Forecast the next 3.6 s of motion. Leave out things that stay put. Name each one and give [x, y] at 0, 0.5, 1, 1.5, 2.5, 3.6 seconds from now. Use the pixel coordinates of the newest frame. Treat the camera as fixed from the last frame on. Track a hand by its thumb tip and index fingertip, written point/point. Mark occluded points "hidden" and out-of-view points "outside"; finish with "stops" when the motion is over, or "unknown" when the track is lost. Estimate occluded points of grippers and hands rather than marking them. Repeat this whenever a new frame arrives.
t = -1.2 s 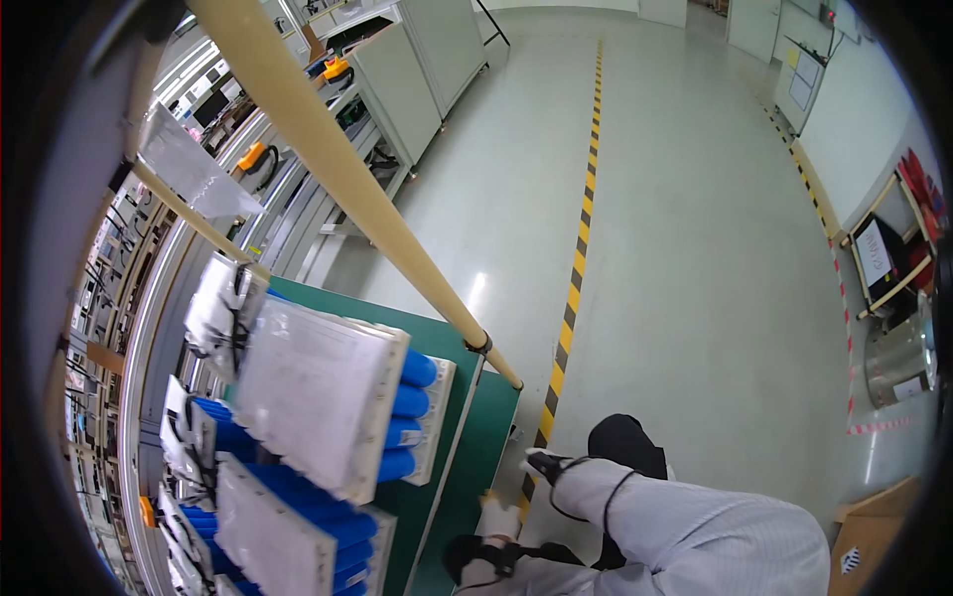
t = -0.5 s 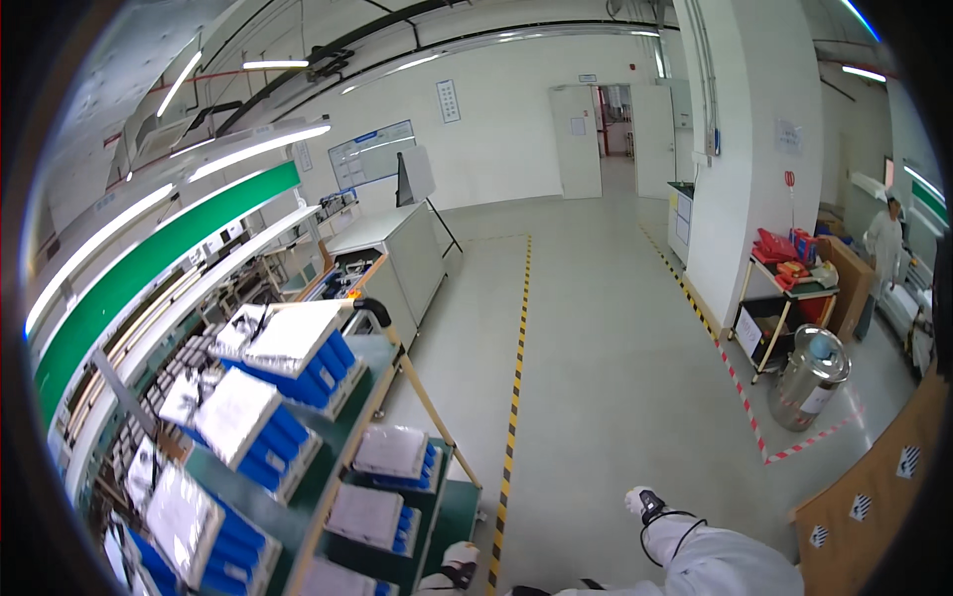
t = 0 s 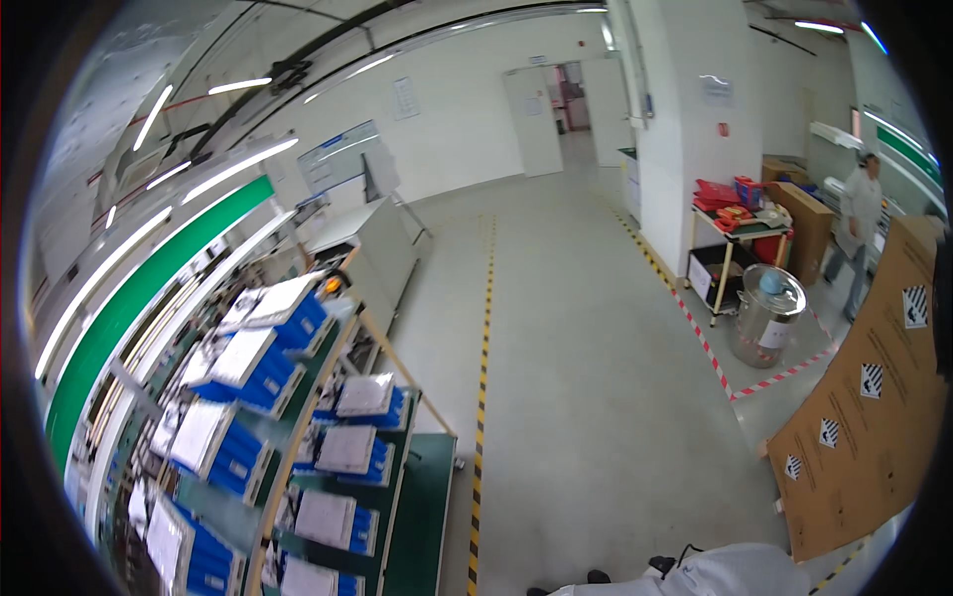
left hand: [486, 589]/[487, 589] outside unknown
right hand: [606, 537]/[610, 539] outside outside outside unknown

